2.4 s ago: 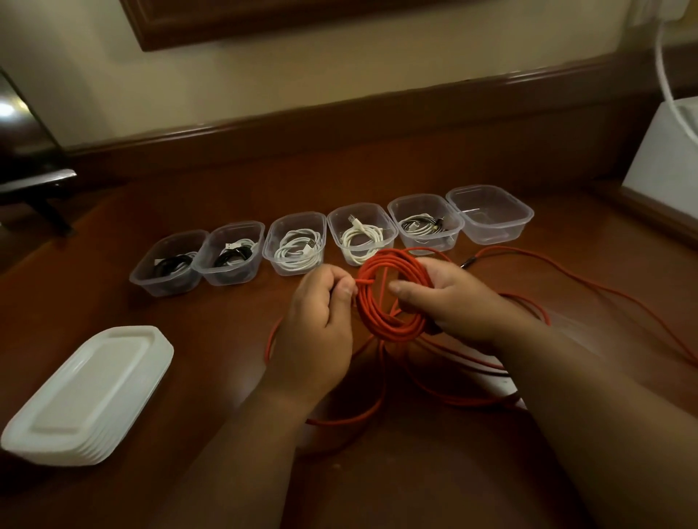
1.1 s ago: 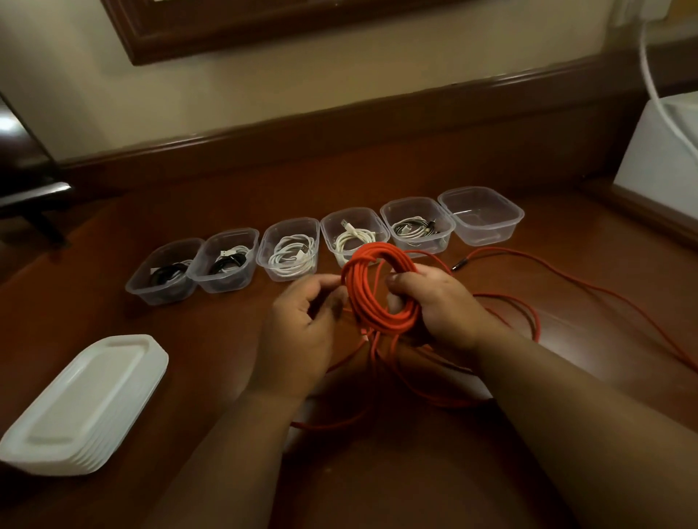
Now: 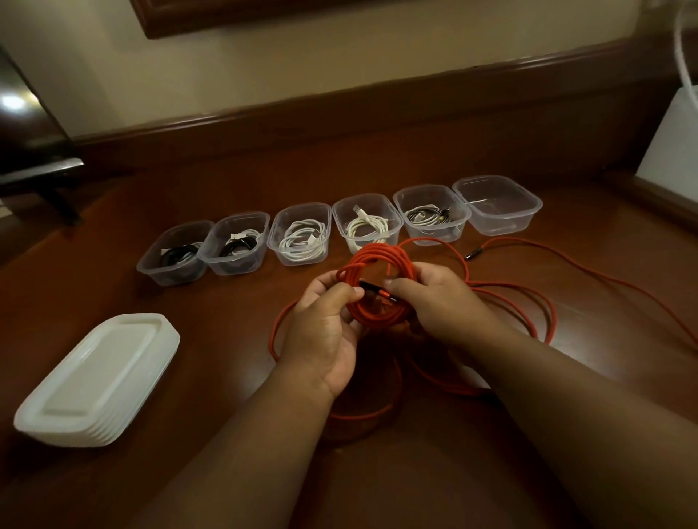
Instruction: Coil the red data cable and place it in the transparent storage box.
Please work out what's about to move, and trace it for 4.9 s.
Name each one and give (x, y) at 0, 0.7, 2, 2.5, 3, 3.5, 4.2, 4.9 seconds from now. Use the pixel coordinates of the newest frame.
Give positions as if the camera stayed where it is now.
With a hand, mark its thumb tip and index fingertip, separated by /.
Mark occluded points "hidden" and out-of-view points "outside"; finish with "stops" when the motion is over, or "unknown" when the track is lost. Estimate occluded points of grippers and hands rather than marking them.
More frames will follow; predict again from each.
red data cable: (378, 284) (372, 317) (392, 297) (399, 296) (392, 298) (394, 293) (382, 291) (458, 274)
left hand: (364, 293)/(356, 268) (359, 294)/(389, 286) (369, 301)/(376, 303) (378, 295)/(378, 292) (372, 308)/(368, 301) (371, 292)/(378, 282) (336, 280)/(356, 273) (381, 266)/(396, 257)
right hand: (380, 280)/(374, 283) (361, 329)/(348, 309) (379, 300)/(376, 292) (383, 299)/(381, 292) (381, 305)/(379, 295) (380, 294)/(392, 286) (392, 276)/(390, 283) (459, 257)/(450, 260)

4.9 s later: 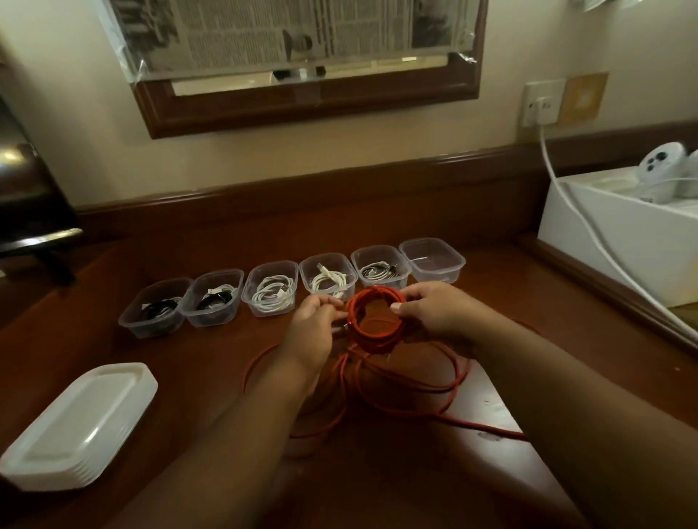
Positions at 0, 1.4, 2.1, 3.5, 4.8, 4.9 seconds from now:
red data cable: (376, 319) (423, 251) (429, 279) stops
red data cable: (393, 382) (393, 382) (396, 400) (351, 524) (279, 499) (317, 476)
left hand: (333, 315)/(344, 307) (426, 297)/(427, 273) (363, 402)/(360, 391) (344, 440)/(351, 447) (349, 419)/(373, 391) (330, 394)/(354, 368)
right hand: (391, 306)/(385, 309) (430, 234)/(431, 237) (423, 404)/(425, 383) (488, 402)/(491, 368) (357, 404)/(355, 371) (369, 393)/(367, 408)

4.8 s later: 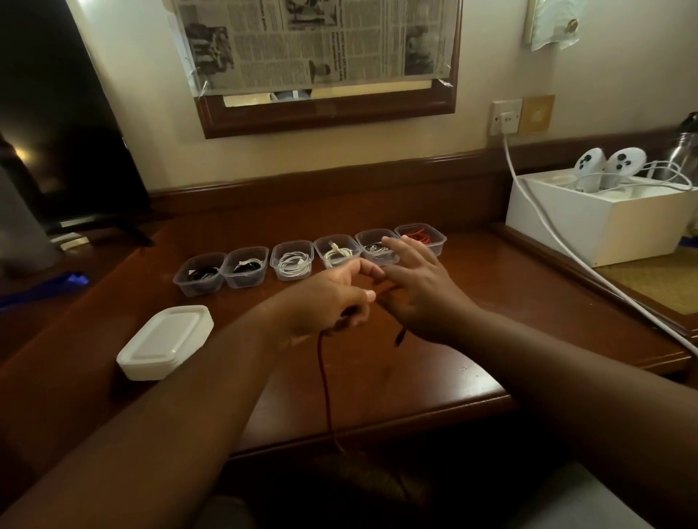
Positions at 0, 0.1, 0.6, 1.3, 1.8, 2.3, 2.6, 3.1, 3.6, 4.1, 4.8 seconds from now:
red data cable: (333, 333) (354, 320) (346, 325) (370, 301) (342, 289) (383, 265) (356, 279) (365, 277) (384, 241) (411, 204) (404, 233)
left hand: (370, 294)/(384, 281) (359, 281)/(373, 268) (354, 307)/(368, 314) (373, 293)/(390, 314) (343, 261)/(349, 277) (370, 284)/(369, 298) (350, 265)/(361, 279) (354, 262)/(357, 272) (376, 276)/(381, 278) (370, 283)/(382, 294) (376, 288)/(381, 299)
right hand: (373, 296)/(370, 282) (380, 290)/(378, 301) (400, 222)/(395, 246) (390, 197)/(375, 210) (355, 260)/(366, 296) (371, 264)/(386, 285) (379, 229)/(383, 256) (366, 255)/(378, 302) (350, 253)/(367, 278) (378, 189)/(382, 226) (368, 238)/(382, 270)

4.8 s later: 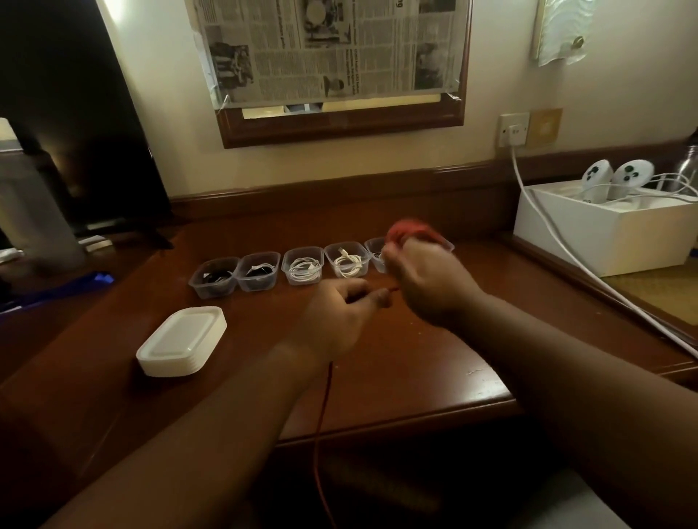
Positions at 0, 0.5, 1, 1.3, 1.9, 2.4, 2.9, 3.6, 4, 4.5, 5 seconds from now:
red data cable: (412, 238) (421, 249) (404, 248) (424, 233) (393, 255) (381, 308) (394, 279) (397, 271) (379, 302) (368, 312) (366, 283)
left hand: (385, 289)/(390, 300) (391, 311)/(405, 321) (370, 276)/(384, 287) (386, 296)/(394, 303) (371, 291)/(380, 297) (354, 278)/(355, 287) (379, 295)/(375, 301) (385, 304)/(375, 303) (370, 278)/(381, 287) (370, 275)/(374, 282) (350, 248)/(360, 267)
right hand: (379, 241)/(391, 273) (465, 194)/(408, 236) (479, 194)/(417, 225) (405, 216)/(383, 247) (457, 203)/(381, 218) (393, 239)/(385, 313) (366, 269)/(380, 315) (372, 250)/(379, 302) (372, 241)/(385, 311) (372, 249)/(358, 297) (374, 245)/(361, 268)

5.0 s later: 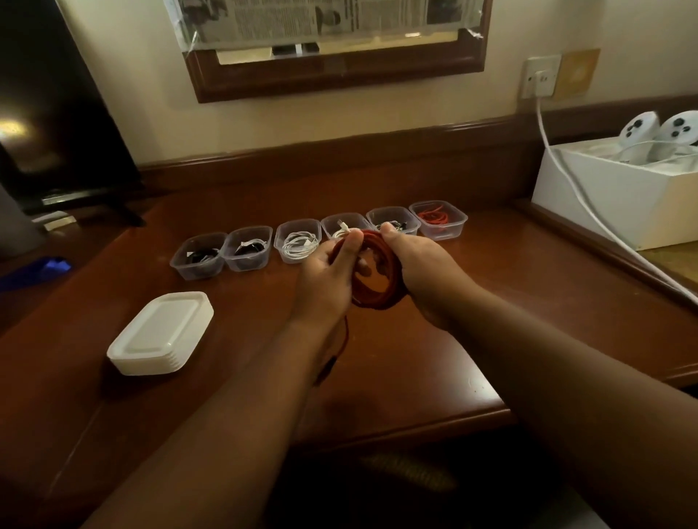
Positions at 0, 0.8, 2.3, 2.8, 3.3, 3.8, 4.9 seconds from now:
red data cable: (373, 269) (381, 245) (391, 248) (378, 259) (376, 253) (382, 248) (389, 250)
left hand: (354, 226)/(366, 249) (364, 234)/(371, 235) (380, 240)/(383, 253) (346, 230)/(361, 238) (375, 243)/(373, 231) (376, 238)/(372, 228) (387, 251)/(398, 249)
right hand: (383, 222)/(366, 250) (387, 211)/(387, 223) (395, 229)/(393, 231) (364, 238)/(372, 241) (377, 228)/(376, 237) (396, 212)/(386, 228) (383, 222)/(391, 227)

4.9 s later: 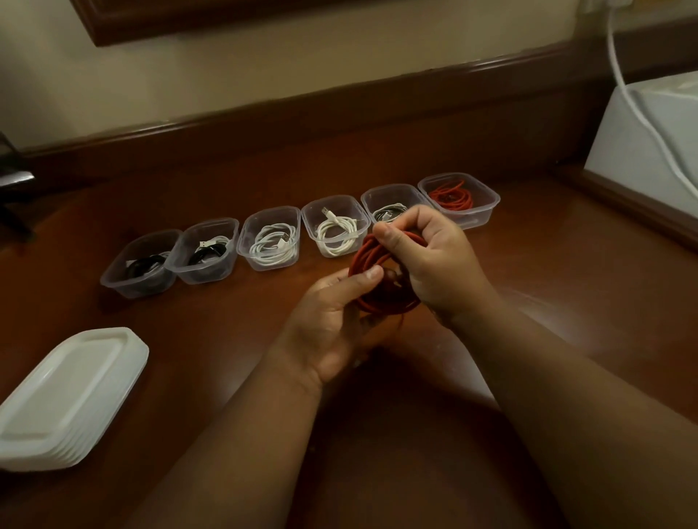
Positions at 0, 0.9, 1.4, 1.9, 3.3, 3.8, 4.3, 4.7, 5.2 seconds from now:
red data cable: (386, 273) (408, 260) (427, 238) (392, 240) (375, 250) (384, 226) (361, 243) (358, 260) (354, 263)
left hand: (383, 275)/(400, 269) (368, 271)/(376, 283) (357, 253)/(357, 281) (375, 267)/(384, 257) (346, 271)/(329, 252) (367, 266)/(376, 257) (344, 272)/(354, 261) (366, 273)/(355, 266) (350, 266)/(356, 263)
right hand: (376, 226)/(389, 235) (398, 215)/(412, 226) (439, 189)/(444, 210) (429, 204)/(409, 216) (382, 236)/(385, 233) (404, 220)/(398, 230) (368, 243)/(365, 265) (377, 256)/(367, 244) (360, 266)/(362, 266)

